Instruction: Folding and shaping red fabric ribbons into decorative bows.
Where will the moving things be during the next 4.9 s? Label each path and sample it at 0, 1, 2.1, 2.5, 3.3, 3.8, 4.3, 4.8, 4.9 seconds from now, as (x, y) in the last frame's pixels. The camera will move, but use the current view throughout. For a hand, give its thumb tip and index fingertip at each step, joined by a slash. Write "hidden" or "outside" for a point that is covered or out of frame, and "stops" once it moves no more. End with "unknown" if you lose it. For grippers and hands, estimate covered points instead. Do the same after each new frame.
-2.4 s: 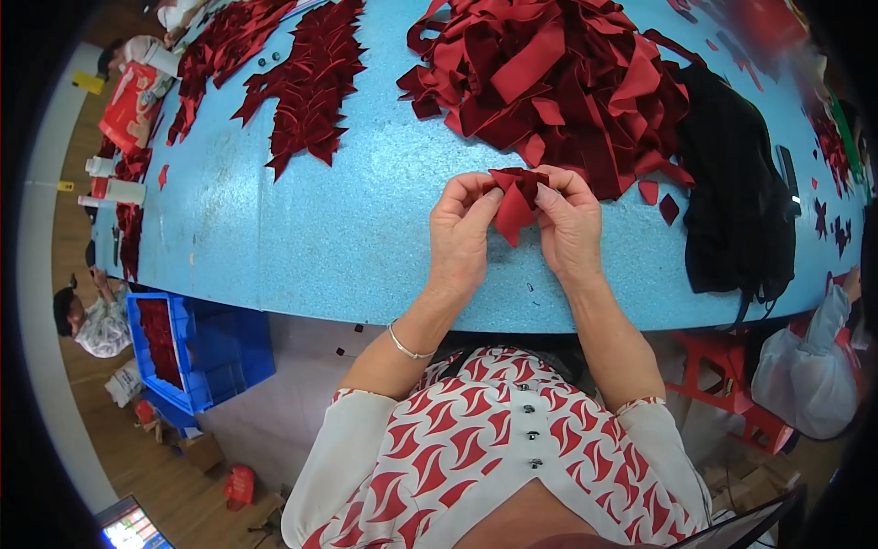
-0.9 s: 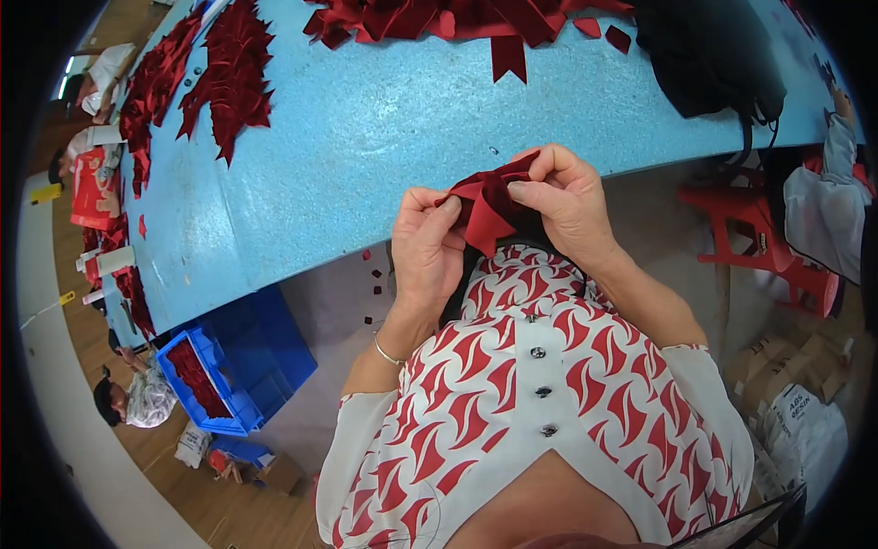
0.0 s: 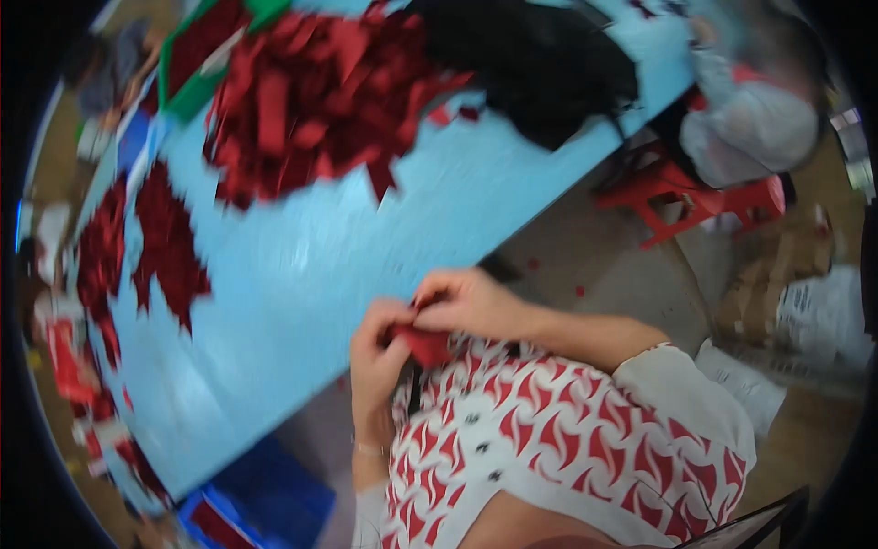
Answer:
red velvet ribbon bow: (423, 336) (419, 302) (394, 288) (398, 284) (399, 269) (401, 273) (396, 267) stops
left hand: (407, 339)/(410, 320) (401, 314)/(401, 306) (374, 311)/(385, 295) (380, 303)/(387, 287) (378, 273)/(371, 245) (378, 278)/(371, 250) (356, 278)/(361, 251) (366, 287)/(367, 258) (357, 287)/(361, 262)
right hand: (425, 322)/(422, 315) (420, 296)/(416, 285) (426, 252)/(403, 249) (418, 248)/(405, 250) (418, 258)/(416, 243) (423, 254)/(419, 241) (423, 242)/(415, 234) stops

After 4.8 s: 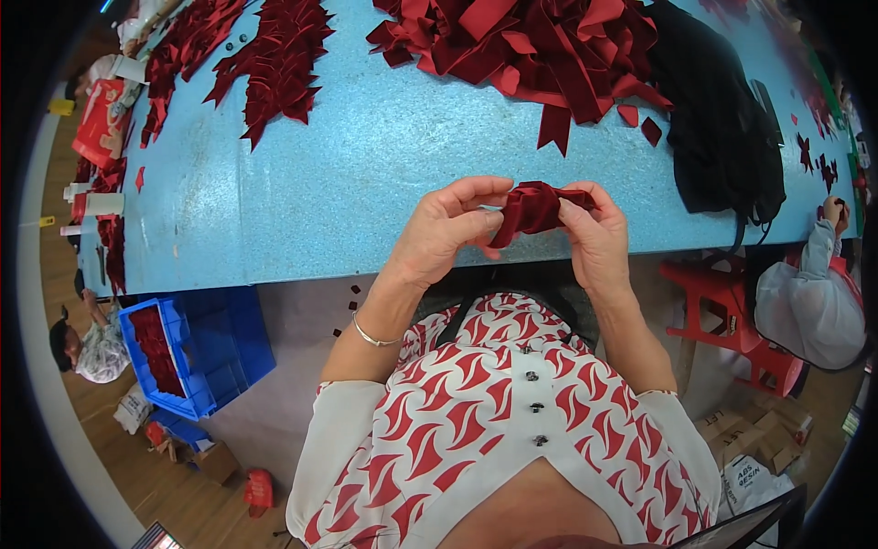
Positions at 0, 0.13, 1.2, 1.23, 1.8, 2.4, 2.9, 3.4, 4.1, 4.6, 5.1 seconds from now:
red velvet ribbon bow: (534, 206) (528, 206) (514, 203) (513, 202) (511, 209) (511, 204) (512, 207) (508, 204) (515, 220) (510, 220) (508, 225)
left hand: (494, 210)/(507, 186) (485, 204)/(498, 184) (486, 196)/(492, 196) (485, 196)/(491, 195) (485, 195)/(475, 199) (483, 192)/(476, 193) (488, 193)/(483, 193) (483, 190)/(479, 189) (496, 202)/(494, 197) (486, 204)/(480, 202) (482, 210)/(478, 204)
right hand: (563, 204)/(563, 191) (563, 205)/(562, 192) (572, 200)/(556, 191) (574, 199)/(557, 191) (577, 204)/(560, 195) (572, 202)/(559, 192) (562, 212)/(557, 196) (556, 216)/(554, 193) (538, 225)/(528, 186) (542, 218)/(534, 201) (530, 215)/(521, 211)

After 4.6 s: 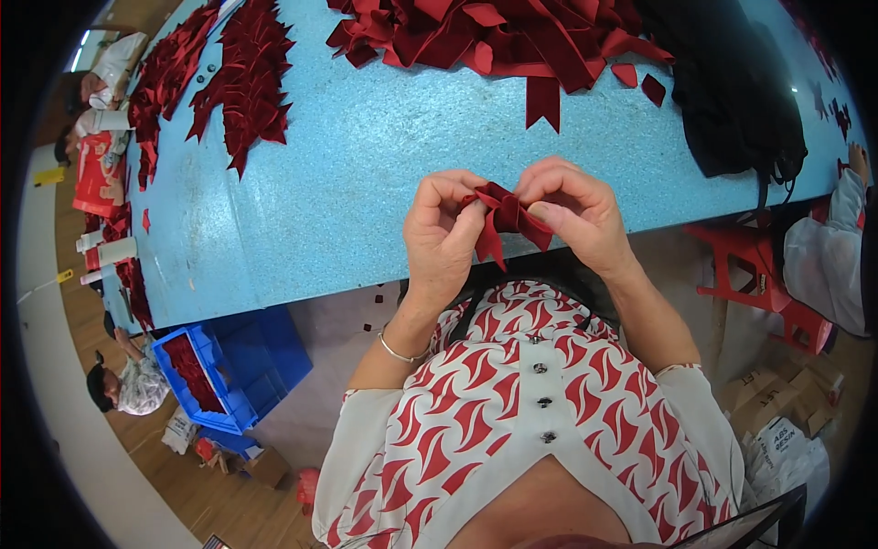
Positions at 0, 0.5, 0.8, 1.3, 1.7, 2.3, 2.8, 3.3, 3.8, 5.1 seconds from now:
red velvet ribbon bow: (505, 213) (504, 218) (503, 220) (505, 219) (509, 207) (516, 208) (514, 211) (514, 195) (524, 196) (505, 186)
left hand: (477, 199)/(470, 198) (475, 206)/(469, 201) (478, 207)/(472, 202) (477, 199)/(467, 196) (471, 192)/(461, 189) (485, 201)/(478, 179) (487, 218)/(500, 191) (485, 200)/(495, 174) (489, 173)/(505, 159) (476, 186)/(485, 162)
right hand: (540, 207)/(528, 189) (527, 204)/(517, 201) (526, 206)/(522, 194) (539, 204)/(536, 197) (552, 195)/(532, 185) (544, 202)/(530, 180) (556, 203)/(544, 160) (560, 197)/(551, 150) (551, 197)/(542, 159) (558, 202)/(560, 155)

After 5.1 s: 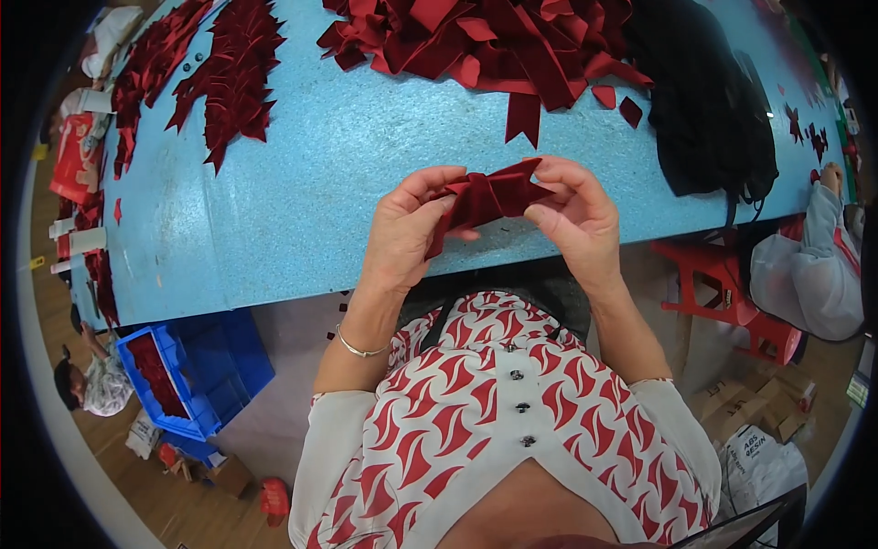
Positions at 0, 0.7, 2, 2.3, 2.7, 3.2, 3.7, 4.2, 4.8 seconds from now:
right hand: (533, 216)/(538, 171) (537, 207)/(536, 188) (538, 200)/(536, 187) (529, 203)/(533, 192) (530, 207)/(535, 196) (530, 200)/(537, 192) (538, 193)/(551, 184) (540, 185)/(555, 174) (531, 190)/(540, 167)

